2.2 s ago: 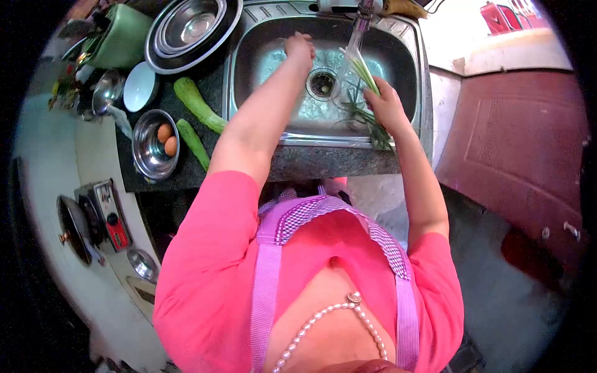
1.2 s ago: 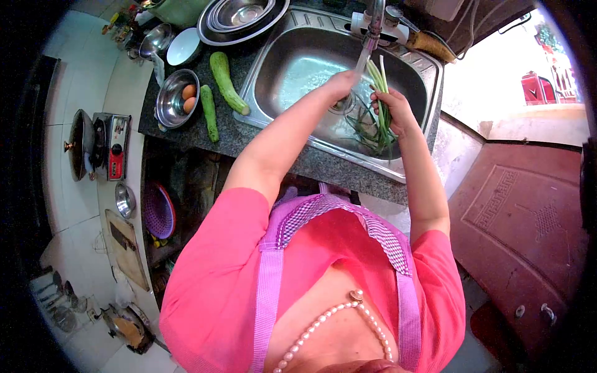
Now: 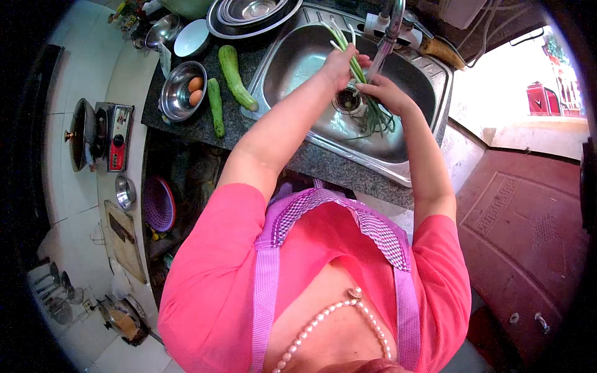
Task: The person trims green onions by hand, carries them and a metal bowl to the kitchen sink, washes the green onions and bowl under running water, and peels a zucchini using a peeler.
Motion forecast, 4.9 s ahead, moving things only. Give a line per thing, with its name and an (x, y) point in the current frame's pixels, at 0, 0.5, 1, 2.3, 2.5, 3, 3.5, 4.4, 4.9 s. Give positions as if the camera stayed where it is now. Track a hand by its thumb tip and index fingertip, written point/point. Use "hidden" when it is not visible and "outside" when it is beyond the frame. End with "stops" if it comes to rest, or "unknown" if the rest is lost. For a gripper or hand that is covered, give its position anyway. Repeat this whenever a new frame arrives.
bunch of green onions: (360, 76) (344, 84) (368, 73) (380, 107) (375, 105) (367, 105) (372, 113) (370, 111) (377, 110)
left hand: (350, 44)/(360, 52) (334, 49)/(342, 56) (354, 54)/(350, 45) (367, 78)/(371, 78) (361, 79)/(366, 78) (360, 78)/(361, 78) (356, 71)/(364, 81) (346, 71)/(362, 76) (362, 79)/(371, 81)
right hand: (359, 86)/(355, 81) (380, 78)/(372, 76) (370, 85)/(366, 79) (380, 100)/(379, 87) (380, 96)/(379, 92) (375, 99)/(375, 101) (371, 111)/(377, 102) (375, 97)/(375, 100) (383, 88)/(386, 81)

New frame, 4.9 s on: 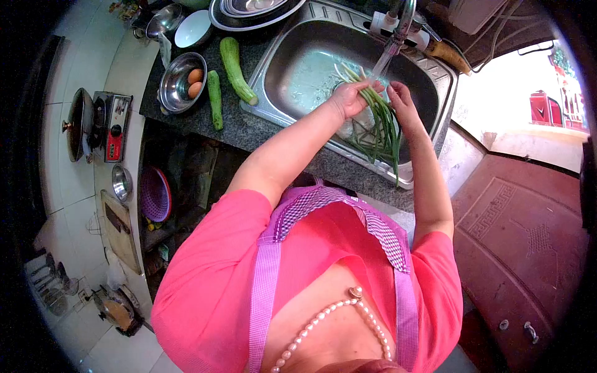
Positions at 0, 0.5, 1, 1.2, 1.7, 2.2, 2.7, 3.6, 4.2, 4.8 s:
bunch of green onions: (379, 110) (388, 106) (402, 117) (387, 101) (347, 57) (373, 87) (363, 84) (365, 80) (348, 45) (307, 48)
left hand: (365, 78)/(375, 80) (363, 68)/(359, 62) (360, 61)/(378, 69) (354, 52)/(371, 62) (328, 29)/(329, 30) (351, 59)/(352, 58) (351, 60)/(350, 60) (356, 64)/(362, 61) (337, 26)/(339, 23) (267, 19)/(264, 19)
right hand: (386, 89)/(390, 81) (383, 111)/(381, 107) (399, 127)/(395, 123) (378, 101)/(374, 97) (366, 93)/(362, 89) (397, 90)/(394, 91) (374, 102)/(373, 85) (375, 102)/(367, 103) (376, 98)/(375, 100) (411, 107)/(408, 109)

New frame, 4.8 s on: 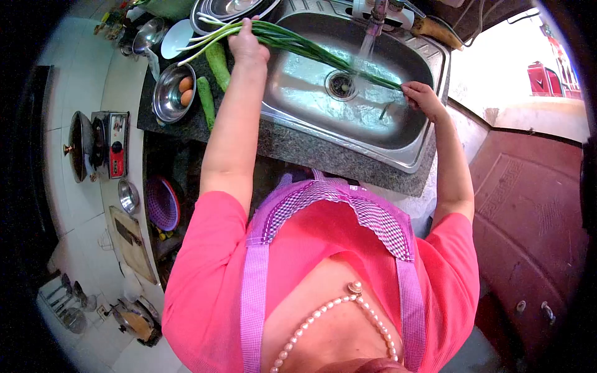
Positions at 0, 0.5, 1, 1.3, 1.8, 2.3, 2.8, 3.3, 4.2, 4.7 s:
bunch of green onions: (289, 42) (282, 36) (344, 55) (355, 73) (347, 52) (350, 60) (389, 81) (389, 79) (393, 76) (336, 41)
left hand: (246, 19)/(243, 19) (243, 16)/(243, 14) (342, 41)/(341, 39) (356, 66)/(361, 58) (331, 33)/(340, 33) (331, 40)/(331, 40) (370, 68)/(373, 62) (373, 66)/(374, 60) (372, 56)/(377, 56) (315, 21)/(315, 21)
right hand: (404, 88)/(401, 91) (404, 84)/(401, 83) (374, 57)/(375, 43) (378, 74)/(376, 66) (362, 64)/(362, 52) (373, 84)/(368, 69) (409, 102)/(402, 89) (410, 95)/(402, 93) (417, 96)/(407, 97) (362, 75)/(356, 68)

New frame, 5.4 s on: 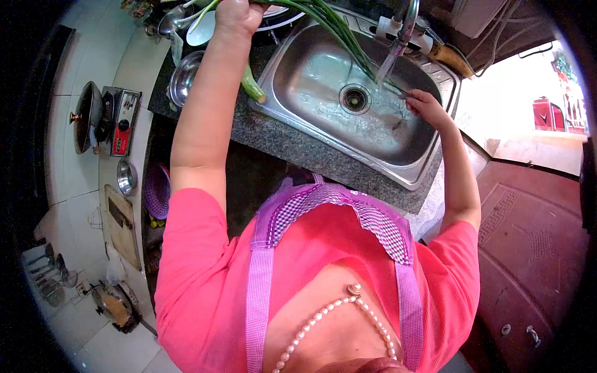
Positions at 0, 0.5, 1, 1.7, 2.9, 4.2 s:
bunch of green onions: (317, 14) (327, 16) (337, 29) (360, 37) (339, 34) (318, 26)
left hand: outside outside outside outside outside (276, 2)/(284, 0)
right hand: (408, 100)/(404, 100) (443, 49)/(443, 42) (434, 46)/(455, 35) (378, 94)/(358, 97) (384, 115)/(381, 112) (384, 106)/(381, 102)

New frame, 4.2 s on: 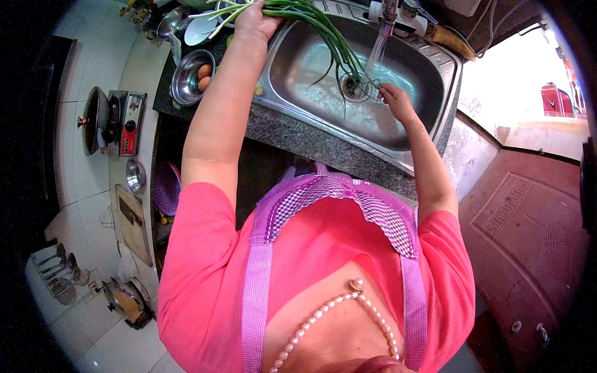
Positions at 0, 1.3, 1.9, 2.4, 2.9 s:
bunch of green onions: (306, 15) (380, 78) (374, 66) (336, 17) (309, 28)
metal faucet lever: (425, 13) (425, 13) (425, 13) (409, 9) (409, 9)
left hand: outside (386, 60)/(383, 55) (368, 40)/(373, 40) outside outside
right hand: (382, 90)/(378, 88) (410, 57)/(407, 51) (423, 23)/(437, 10) (405, 61)/(415, 41) (338, 73)/(358, 31)

